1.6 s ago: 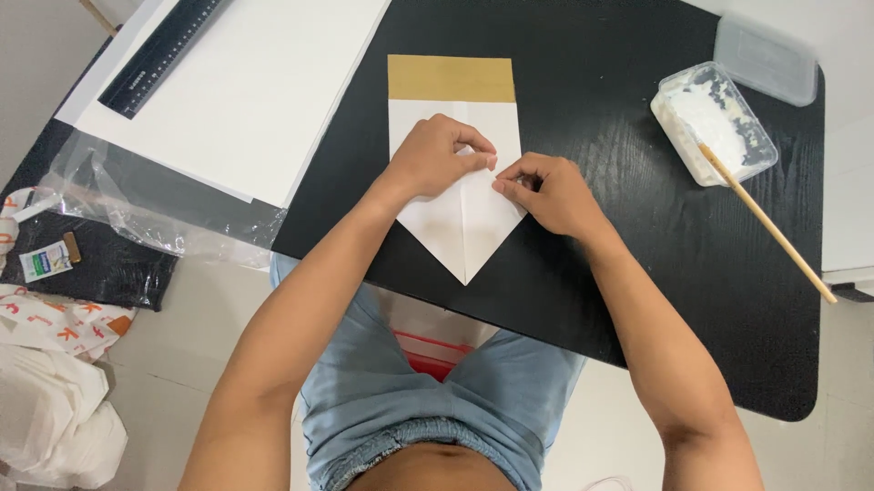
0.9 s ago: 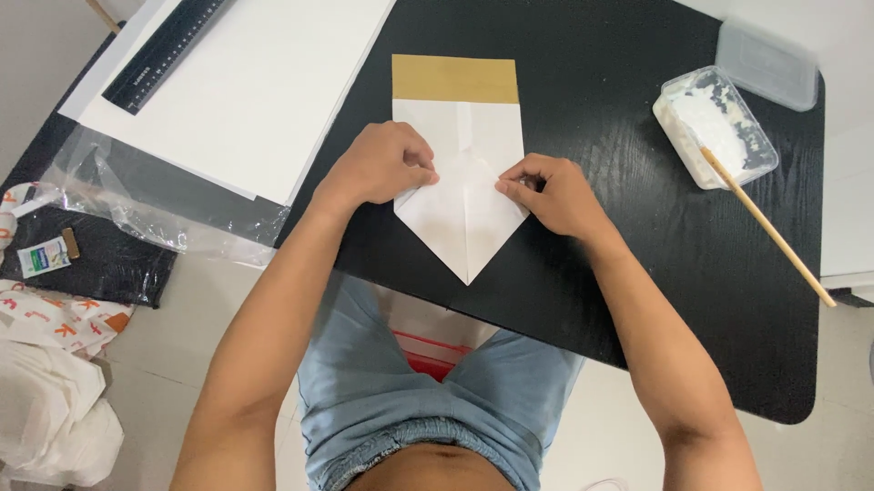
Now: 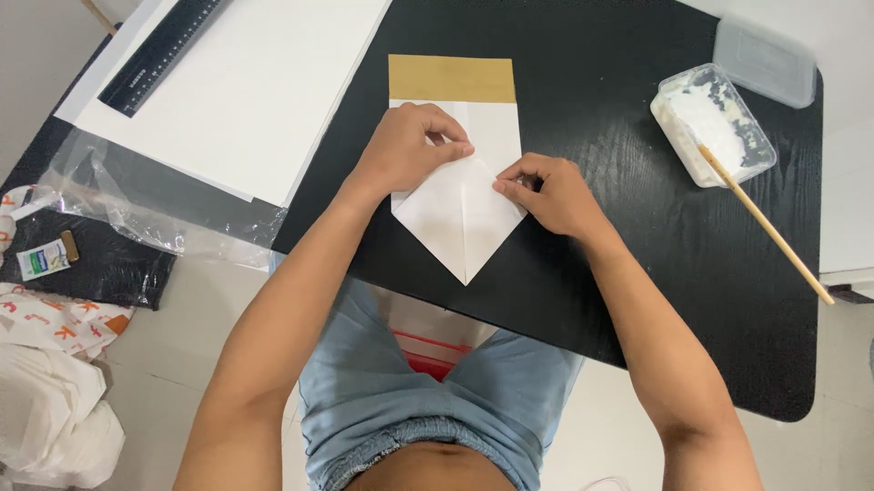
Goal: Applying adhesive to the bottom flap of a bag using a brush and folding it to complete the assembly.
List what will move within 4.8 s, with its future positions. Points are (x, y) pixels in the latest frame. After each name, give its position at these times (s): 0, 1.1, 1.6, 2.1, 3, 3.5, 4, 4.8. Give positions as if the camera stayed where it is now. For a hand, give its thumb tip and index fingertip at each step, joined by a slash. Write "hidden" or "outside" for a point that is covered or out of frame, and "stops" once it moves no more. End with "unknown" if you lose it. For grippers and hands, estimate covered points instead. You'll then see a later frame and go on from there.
left hand: (465, 149)/(470, 142) (467, 154)/(468, 144) (468, 158)/(469, 149) (429, 179)/(432, 172) (435, 179)/(444, 172) (467, 186)/(473, 164) (484, 170)/(491, 169) (430, 179)/(440, 169)

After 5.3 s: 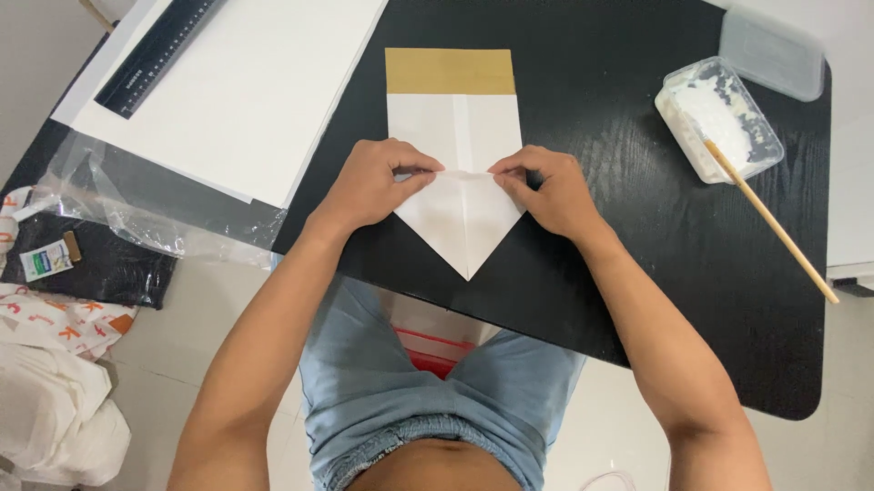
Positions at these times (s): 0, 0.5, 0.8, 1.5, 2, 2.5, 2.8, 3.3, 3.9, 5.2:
left hand: (429, 176)/(441, 169) (428, 178)/(440, 170) (430, 177)/(440, 168) (428, 180)/(442, 172) (427, 182)/(436, 174) (429, 184)/(447, 184) (434, 190)/(444, 193) (439, 195)/(444, 195) (440, 204)/(452, 208) (442, 195)/(456, 203)
right hand: (498, 178)/(492, 172) (499, 180)/(492, 175) (500, 177)/(493, 170) (499, 181)/(494, 172) (499, 178)/(492, 170) (500, 182)/(487, 180) (501, 183)/(492, 185) (500, 194)/(492, 189) (495, 202)/(487, 203) (534, 228)/(508, 207)

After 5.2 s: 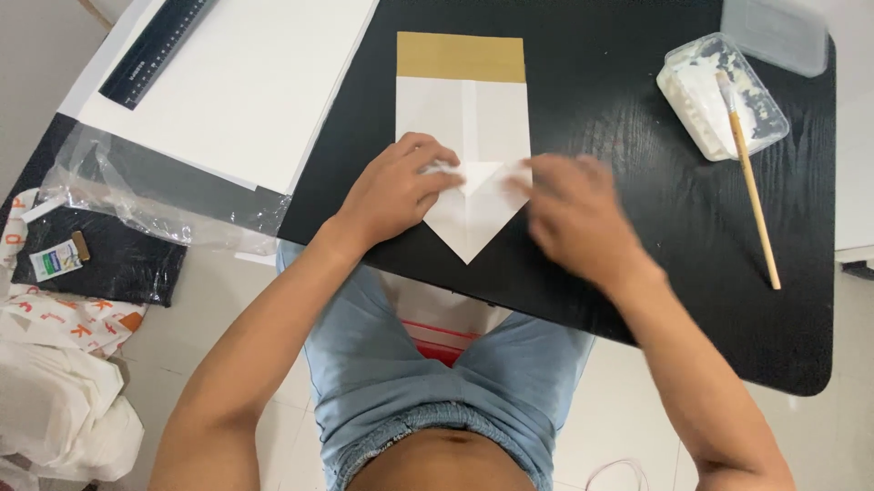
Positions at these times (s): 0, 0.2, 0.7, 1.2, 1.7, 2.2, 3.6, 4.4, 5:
wooden glue brush: (750, 180) (750, 181) (751, 182) (815, 141) (840, 83) (824, 77) (743, 147) (581, 221) (578, 224)
left hand: (443, 176)/(457, 184) (436, 178)/(452, 160) (437, 176)/(443, 172) (437, 173)/(451, 156) (436, 173)/(452, 153) (437, 172)/(451, 153) (451, 168)/(462, 145) (449, 169)/(459, 124) (449, 171)/(456, 113)
right hand: (536, 208)/(510, 187) (718, 169)/(716, 122) (748, 186)/(766, 185) (806, 141)/(813, 119) (847, 86)/(838, 78) (823, 84)/(816, 72) (760, 146)/(753, 154) (574, 220)/(570, 213) (567, 219)/(566, 212)

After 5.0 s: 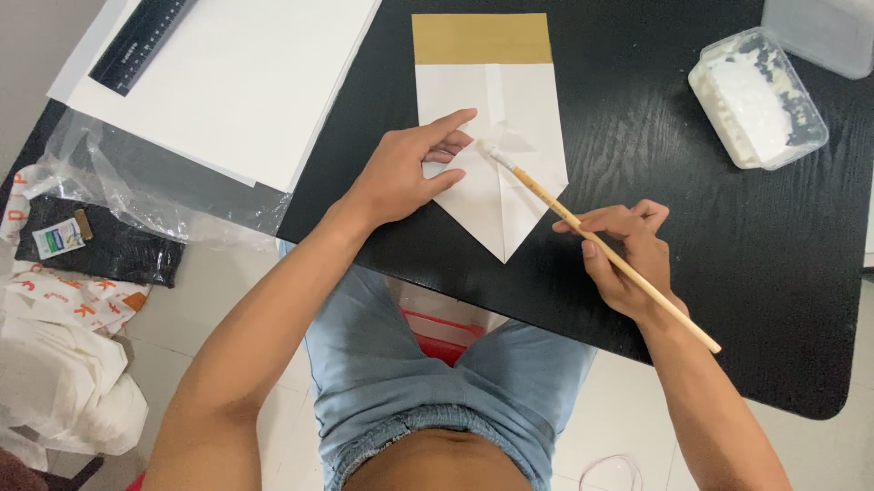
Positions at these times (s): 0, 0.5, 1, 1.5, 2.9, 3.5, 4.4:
wooden glue brush: (597, 244) (597, 239) (596, 238) (592, 247) (674, 191) (765, 93) (716, 91)
left hand: (459, 173)/(469, 111) (459, 173)/(469, 113) (459, 173)/(469, 114) (460, 173)/(468, 115) (459, 171)/(467, 122) stops
right hand: (584, 233)/(582, 224) (587, 232)/(584, 220) (585, 229)/(583, 218) (573, 237)/(575, 222) (694, 196)/(675, 183) (770, 76)/(774, 82) (687, 82)/(679, 86)

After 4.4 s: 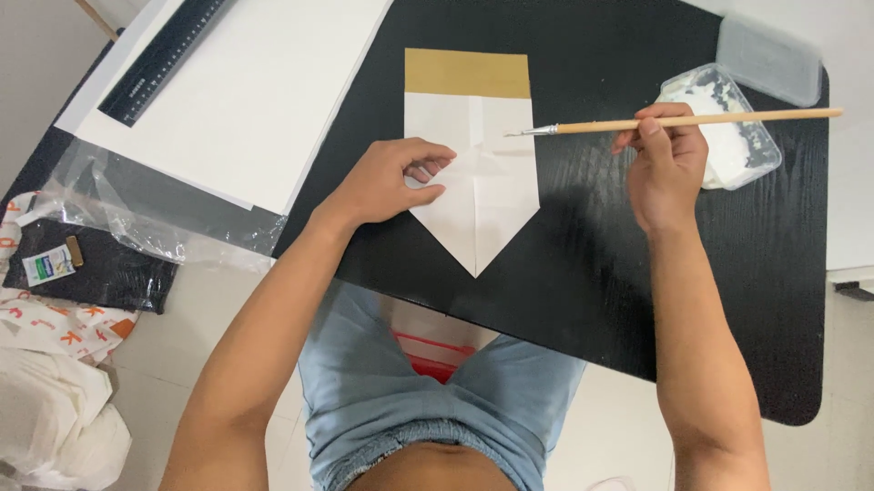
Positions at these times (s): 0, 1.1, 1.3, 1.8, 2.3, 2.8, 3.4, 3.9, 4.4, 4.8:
wooden glue brush: (672, 121) (662, 129) (661, 129) (776, 116) (824, 133) (827, 115) (733, 126) (687, 130) (659, 130) (667, 128)
right hand: (646, 114)/(640, 117) (614, 126)/(614, 133) (620, 127)/(616, 130) (772, 109)/(773, 96) (812, 135)/(810, 129) (849, 119)/(830, 119) (727, 112)/(713, 124) (648, 129)/(650, 129) (611, 131)/(609, 135) (613, 131)/(609, 137)

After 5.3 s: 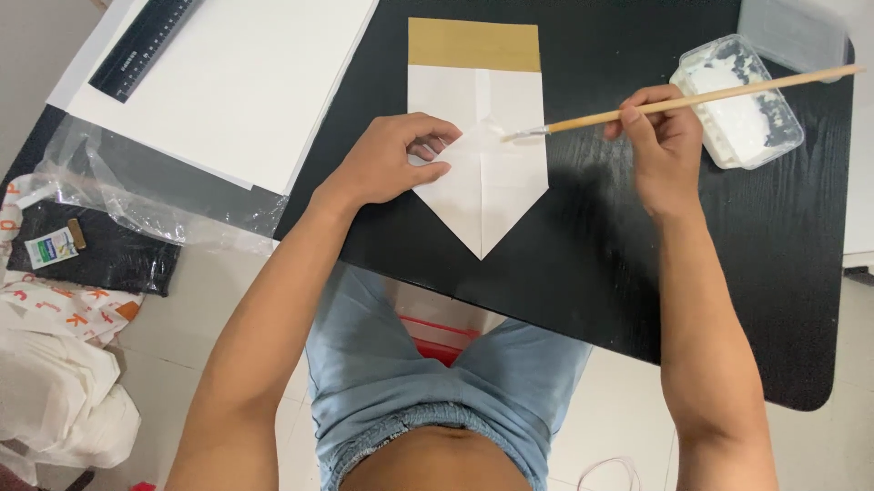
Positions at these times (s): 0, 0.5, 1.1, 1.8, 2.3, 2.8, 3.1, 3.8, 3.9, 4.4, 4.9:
wooden glue brush: (680, 104) (676, 106) (684, 109) (708, 104) (646, 172) (590, 237) (577, 242) (577, 231) (572, 239) stops
right hand: (626, 103)/(624, 108) (634, 102)/(631, 103) (634, 105)/(628, 107) (670, 93)/(659, 102) (598, 152)/(597, 149) (551, 200)/(547, 190) (536, 206)/(535, 199) (541, 196)/(538, 185) (531, 204)/(533, 197) (521, 209)/(527, 201) (522, 203)/(535, 201)

